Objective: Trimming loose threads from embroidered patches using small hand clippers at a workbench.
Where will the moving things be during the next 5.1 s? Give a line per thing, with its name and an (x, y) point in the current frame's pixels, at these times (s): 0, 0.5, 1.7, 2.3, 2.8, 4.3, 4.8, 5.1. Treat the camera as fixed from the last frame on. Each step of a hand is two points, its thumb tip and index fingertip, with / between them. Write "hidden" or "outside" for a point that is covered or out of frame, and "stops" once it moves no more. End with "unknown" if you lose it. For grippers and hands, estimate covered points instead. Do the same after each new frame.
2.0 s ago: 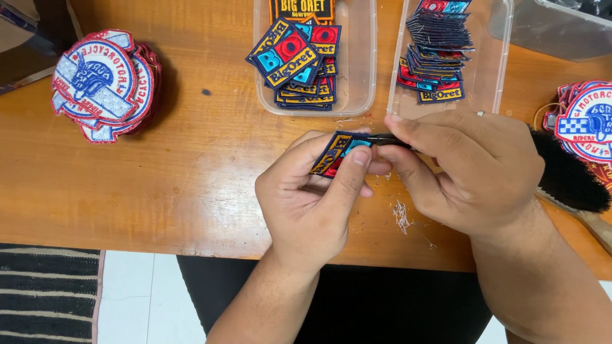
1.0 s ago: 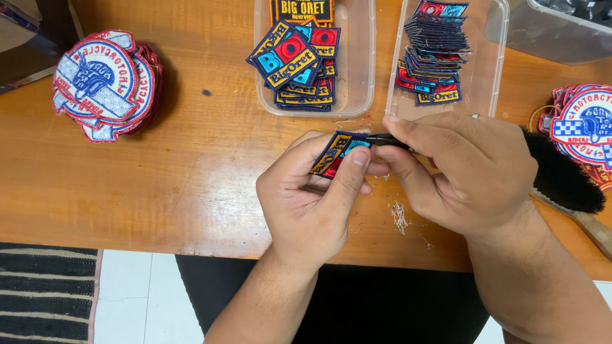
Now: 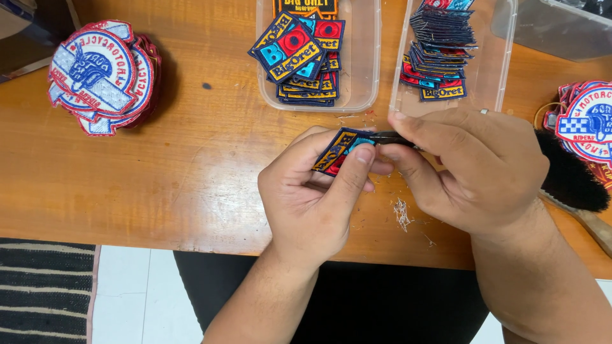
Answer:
rectangular BigOret patch: (343, 153) (342, 153) (346, 145) (367, 136) (369, 135) (369, 146) (367, 129) (349, 128)
black thread clippers: (396, 139) (396, 142) (441, 129) (451, 121) (452, 135) (440, 144) (446, 128) (416, 136)
left hand: (366, 147)/(373, 142) (366, 147)/(369, 147) (351, 145)/(364, 142) (367, 148)/(346, 113) (360, 142)/(348, 105) (341, 143)/(344, 128) (360, 150)/(338, 113) (346, 145)/(328, 111)
right hand: (391, 143)/(403, 121) (388, 146)/(401, 125) (397, 140)/(409, 101) (408, 126)/(402, 116) (406, 133)/(414, 137) (397, 151)/(405, 132) (422, 143)/(438, 89) (396, 146)/(415, 118)

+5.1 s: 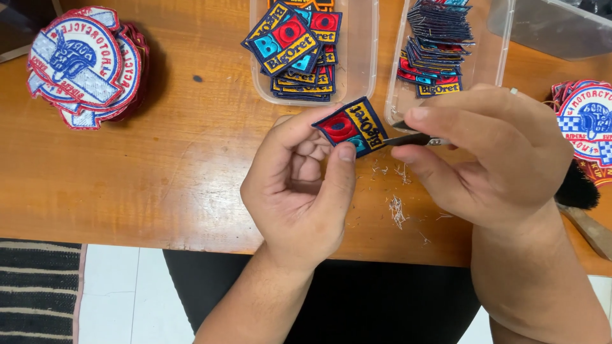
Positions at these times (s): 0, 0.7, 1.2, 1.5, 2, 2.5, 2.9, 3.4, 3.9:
rectangular BigOret patch: (351, 128) (360, 132) (361, 132) stops
black thread clippers: (419, 137) (385, 143) (384, 144) (383, 146) (384, 147) stops
left hand: (347, 146)/(330, 110) (350, 143)/(335, 105) (351, 144)/(337, 102) (350, 144)/(337, 102) (352, 144)/(339, 104) (353, 146)/(339, 102) (353, 145)/(339, 103) (355, 147)/(344, 104) (356, 147)/(344, 104)
right hand: (397, 147)/(418, 118) (387, 139)/(397, 133) (382, 145)/(395, 137) (385, 145)/(395, 139) (383, 148)/(396, 139) (390, 147)/(400, 136) (392, 145)/(404, 132) (389, 147)/(400, 135) (389, 149)/(401, 136)

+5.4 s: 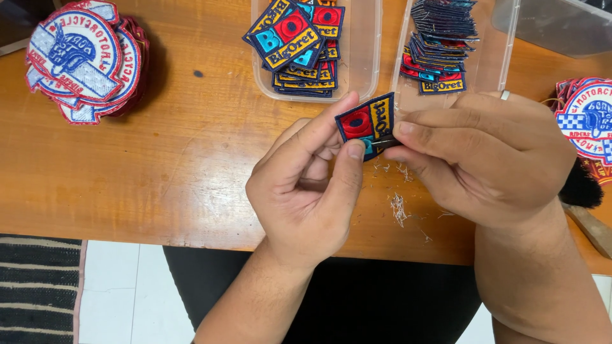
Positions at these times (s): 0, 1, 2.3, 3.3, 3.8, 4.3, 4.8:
rectangular BigOret patch: (367, 125) (368, 126) (368, 127) (374, 140) (365, 146) (355, 147) (339, 116)
black thread clippers: (390, 141) (392, 142) (391, 142) (438, 130) (442, 127) (449, 138) (477, 95)
left hand: (358, 143)/(346, 97) (359, 142)/(347, 98) (358, 142)/(349, 97) (366, 152)/(350, 102) (350, 146)/(356, 104) (345, 144)/(357, 106) (324, 123)/(308, 121)
right hand: (391, 145)/(404, 130) (391, 146)/(405, 129) (391, 144)/(406, 129) (408, 140)/(440, 107) (412, 133)/(439, 103) (394, 159)/(414, 107) (431, 84)/(430, 75)

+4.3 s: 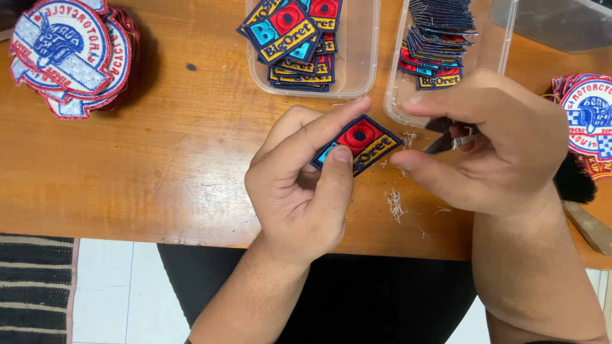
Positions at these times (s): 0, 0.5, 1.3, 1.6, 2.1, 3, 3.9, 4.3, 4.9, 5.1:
rectangular BigOret patch: (357, 146) (339, 114) (329, 74) (345, 62) stops
black thread clippers: (450, 137) (479, 93) (489, 45) (479, 46) (474, 48) hidden (472, 94) (491, 89) (480, 38) (479, 34)
rectangular BigOret patch: hidden outside outside outside outside outside outside outside outside (469, 21)
stack of BigOret patches: (437, 41) (437, 41) (437, 41) (437, 41) (442, 40) (451, 42) (446, 97) (449, 94) (449, 79) (449, 79)
small clear plastic container: (451, 43) (451, 43) (451, 43) (451, 43) (451, 43) (460, 44) (460, 58) stops
left hand: (346, 142)/(358, 104) (324, 121)/(308, 118) (347, 123)/(322, 72) (378, 138)/(344, 58) (385, 141)/(374, 70) (390, 145)/(390, 85) (426, 207)/(437, 125) (430, 197)/(443, 151) (415, 175)/(426, 116) (418, 180)/(431, 120)
right hand: (394, 158)/(415, 104) (432, 81)/(431, 72) (479, 52)/(481, 24) (479, 61)/(475, 28) (484, 65)/(475, 33) (423, 106)/outside (432, 129)/(439, 70) (448, 110)/(453, 61) (465, 52)/outside (465, 43)/(473, 28)

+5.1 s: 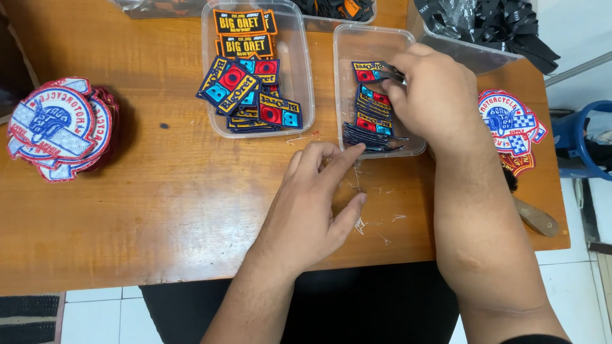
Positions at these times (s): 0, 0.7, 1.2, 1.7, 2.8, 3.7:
black thread clippers: (396, 75) (429, 72) (397, 167) (373, 143) (371, 145) (379, 168)
rectangular BigOret patch: (373, 72) (397, 51) (303, 162) (300, 165) (287, 184) (322, 191)
left hand: (360, 196)/(360, 148) (359, 191)/(357, 142) (305, 174)/(286, 144) (303, 173)/(272, 136) (288, 172)/(296, 177) (323, 189)/(329, 176)
right hand: (386, 83)/(391, 71) (412, 69)/(400, 56) (348, 145)/(345, 122) (366, 160)/(346, 113) (361, 160)/(345, 122) (349, 173)/(349, 177)

